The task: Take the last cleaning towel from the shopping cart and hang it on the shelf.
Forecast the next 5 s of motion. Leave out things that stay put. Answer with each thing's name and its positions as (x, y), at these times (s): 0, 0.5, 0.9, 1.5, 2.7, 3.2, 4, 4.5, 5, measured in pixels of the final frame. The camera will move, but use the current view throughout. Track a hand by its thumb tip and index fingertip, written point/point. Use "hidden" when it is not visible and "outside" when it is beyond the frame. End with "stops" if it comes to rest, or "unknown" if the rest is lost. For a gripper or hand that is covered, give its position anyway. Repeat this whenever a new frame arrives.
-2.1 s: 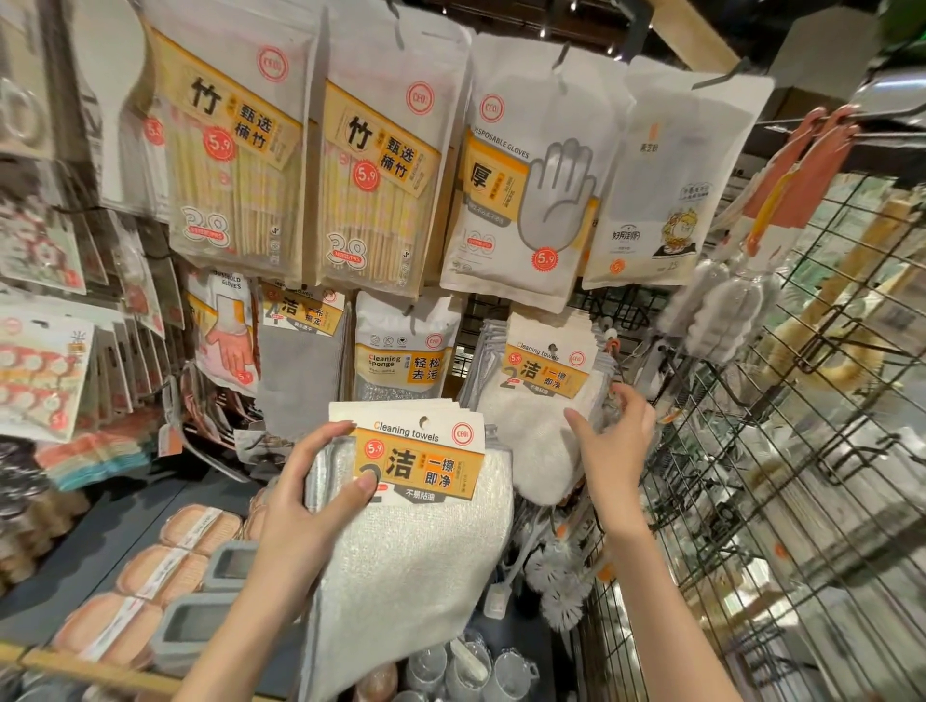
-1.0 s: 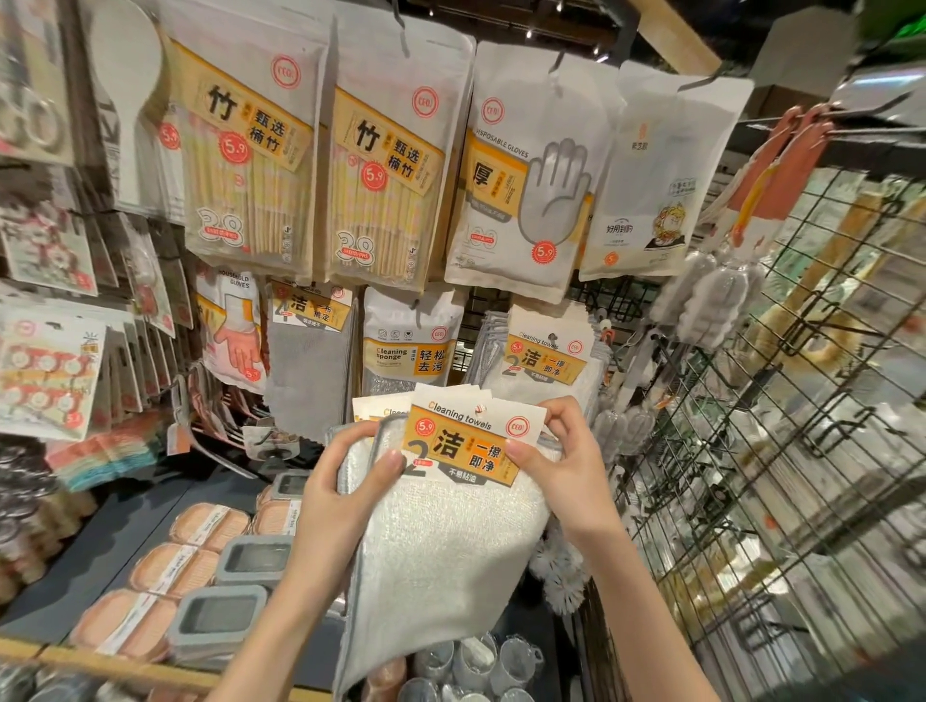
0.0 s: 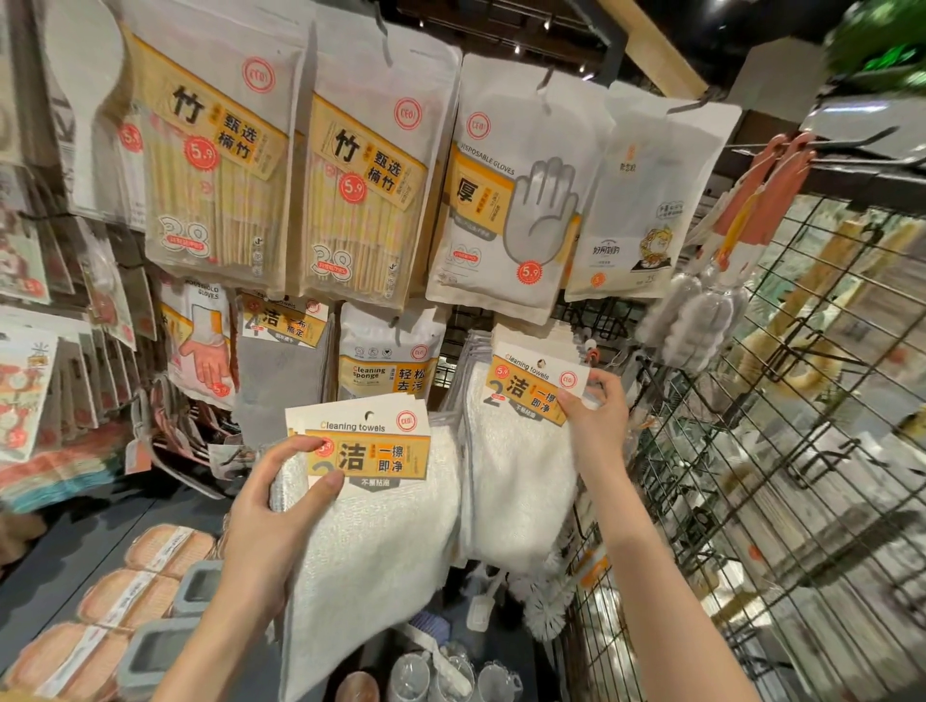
white cleaning towel pack with yellow label: (524, 446) (520, 421) (519, 415) (526, 413) (526, 413) (526, 413) hidden hidden hidden
white cleaning towel pack with yellow label: (368, 528) (369, 522) (371, 520) (400, 541) (412, 556) (482, 491) (517, 418) stops
white cleaning towel pack with yellow label: hidden hidden hidden hidden hidden (358, 536) (370, 517) (381, 510) (387, 520)
left hand: (341, 473)/(324, 445) (332, 474)/(314, 447) (334, 479)/(317, 443) (375, 484)/(341, 418) (386, 491)/(356, 445) (356, 485)/(337, 451) (337, 476)/(319, 447) (349, 471)/(330, 436) (354, 475)/(330, 433)
right hand: (559, 394)/(580, 375) (546, 379)/(574, 358) (545, 372)/(571, 357) (491, 404)/(503, 374) (479, 449)/(500, 415) (535, 407)/(560, 376) (556, 381)/(576, 365) (556, 372)/(571, 363) (539, 382)/(549, 371)

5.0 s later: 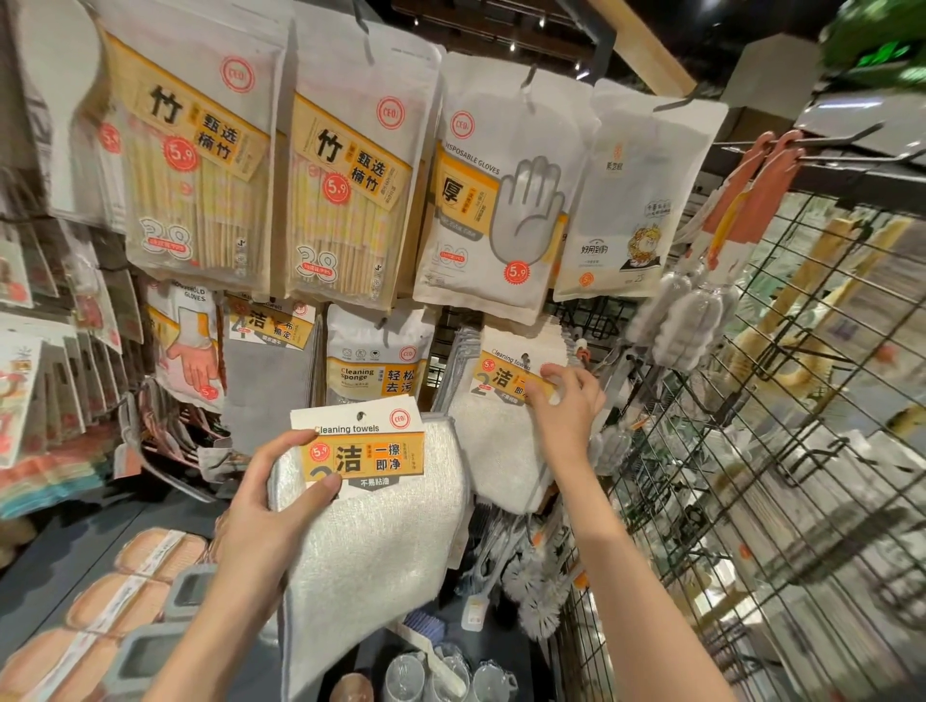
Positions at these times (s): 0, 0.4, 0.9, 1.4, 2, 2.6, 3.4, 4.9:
white cleaning towel pack with yellow label: (506, 417) (525, 404) (525, 404) (525, 404) (525, 404) (525, 404) hidden hidden
white cleaning towel pack with yellow label: (372, 524) (388, 536) (386, 548) (394, 553) (396, 531) (480, 478) (508, 422) (520, 402)
white cleaning towel pack with yellow label: hidden hidden hidden hidden hidden (348, 522) (357, 516) (395, 530)
left hand: (338, 479)/(313, 437) (359, 484)/(335, 436) (363, 493)/(337, 435) (366, 492)/(332, 433) (335, 449)/(330, 424) (338, 470)/(313, 429) (310, 469)/(284, 428) (366, 479)/(337, 429)
right hand: (528, 382)/(538, 371) (454, 402)/(446, 386) (427, 449)/(435, 404) (431, 457)/(446, 411) (447, 438)/(461, 399) (533, 404)/(553, 369) (544, 383)/(566, 357) (443, 452)/(450, 416)

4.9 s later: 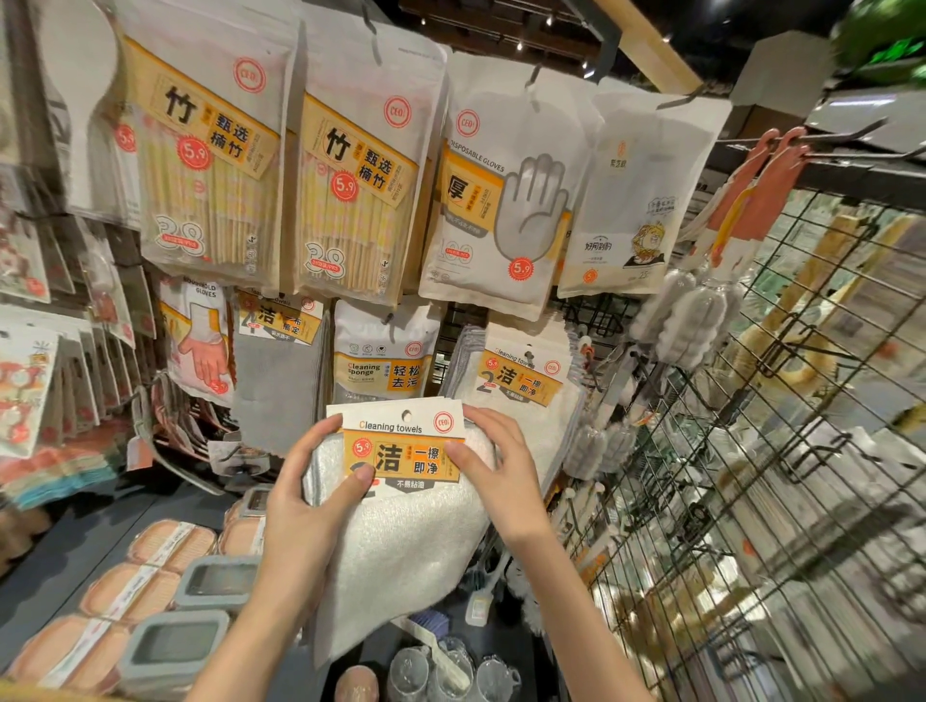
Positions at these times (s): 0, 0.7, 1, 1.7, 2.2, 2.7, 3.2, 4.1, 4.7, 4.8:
white cleaning towel pack with yellow label: (401, 518) (407, 506) (474, 485) (509, 416) (504, 412) (515, 416) (520, 394) (520, 394) hidden hidden
white cleaning towel pack with yellow label: hidden hidden (340, 499) (349, 482) (360, 471) (381, 492) (407, 526) (463, 498) (505, 412) (506, 408)
fluffy white cleaning towel pack with yellow label: hidden hidden hidden hidden hidden hidden hidden (358, 500) (363, 482) (364, 483)
left hand: (372, 469)/(345, 420) (324, 443)/(316, 415) (334, 458)/(312, 418) (317, 456)/(298, 420) (323, 454)/(303, 415) (351, 462)/(321, 414) (382, 475)/(350, 418) (324, 436)/(330, 404) (303, 434)/(308, 403) (304, 433)/(308, 402)
right hand: (447, 444)/(455, 409) (462, 453)/(492, 414) (525, 429)/(553, 396) (550, 385)/(574, 367) (546, 366)/(569, 364) (559, 385)/(575, 367) (447, 453)/(458, 422) (506, 428)/(511, 408) (553, 375)/(559, 359) (552, 373)/(558, 357)

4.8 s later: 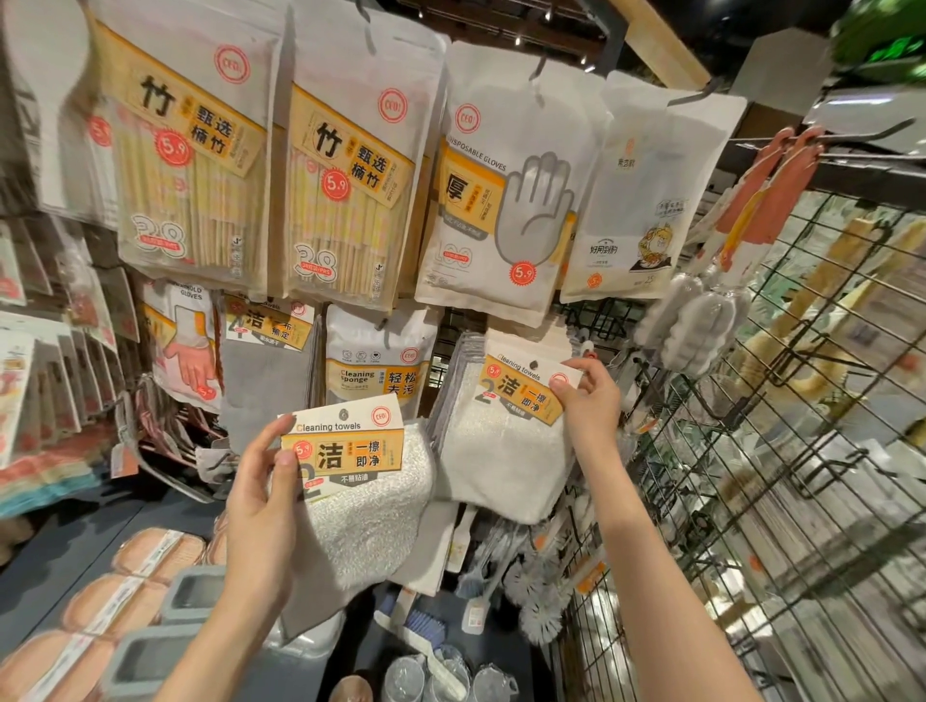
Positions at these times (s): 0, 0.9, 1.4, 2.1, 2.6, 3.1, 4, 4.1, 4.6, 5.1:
white cleaning towel pack with yellow label: (509, 428) (512, 431) (544, 417) (544, 417) hidden hidden hidden hidden hidden hidden
fluffy white cleaning towel pack with yellow label: (356, 502) (366, 504) (404, 518) (449, 516) (515, 438) (509, 437) (515, 426) (514, 425) (513, 403) (512, 395)
left hand: (291, 450)/(296, 416) (332, 465)/(313, 418) (368, 474)/(350, 426) (358, 467)/(339, 428) (346, 462)/(342, 438) (371, 454)/(368, 426) (507, 452)/(502, 379) (507, 448)/(502, 374) (509, 425)/(502, 349) (506, 418)/(500, 341)
right hand: (554, 382)/(561, 366) (552, 372)/(580, 365) (445, 453)/(456, 413) (492, 443)/(507, 395) (556, 398)/(575, 366) (543, 383)/(572, 363) (540, 412)/(565, 360) (539, 409)/(566, 356) (544, 393)/(559, 340) (543, 388)/(559, 333)

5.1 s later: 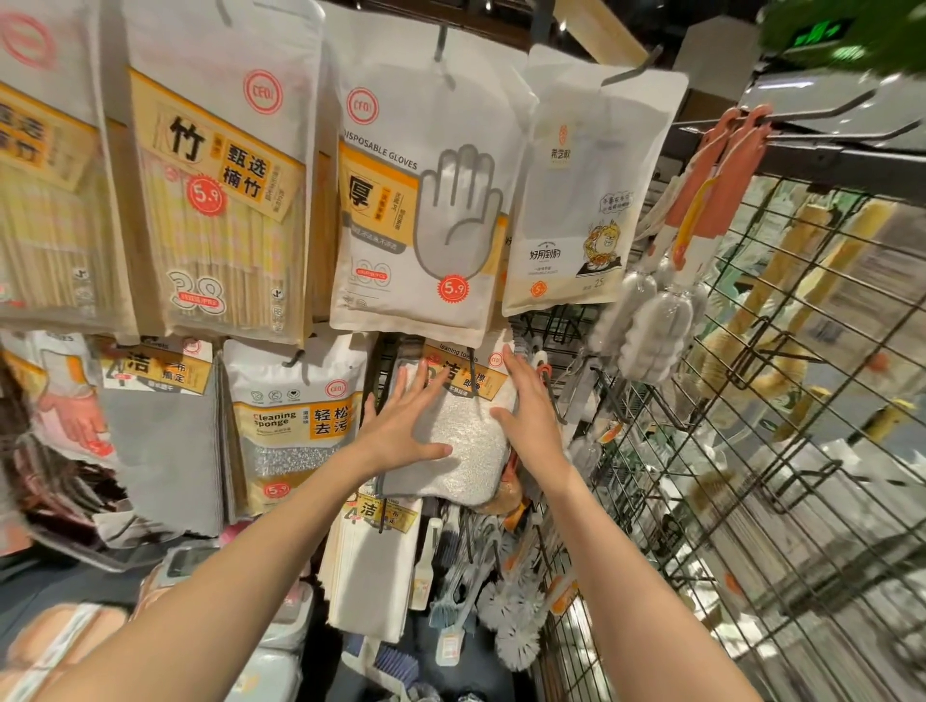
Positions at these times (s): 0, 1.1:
fluffy white cleaning towel pack with yellow label: (459, 423) (454, 448)
left hand: (454, 449)/(441, 362) (446, 509)/(435, 414)
right hand: (495, 409)/(507, 347) (487, 484)/(516, 410)

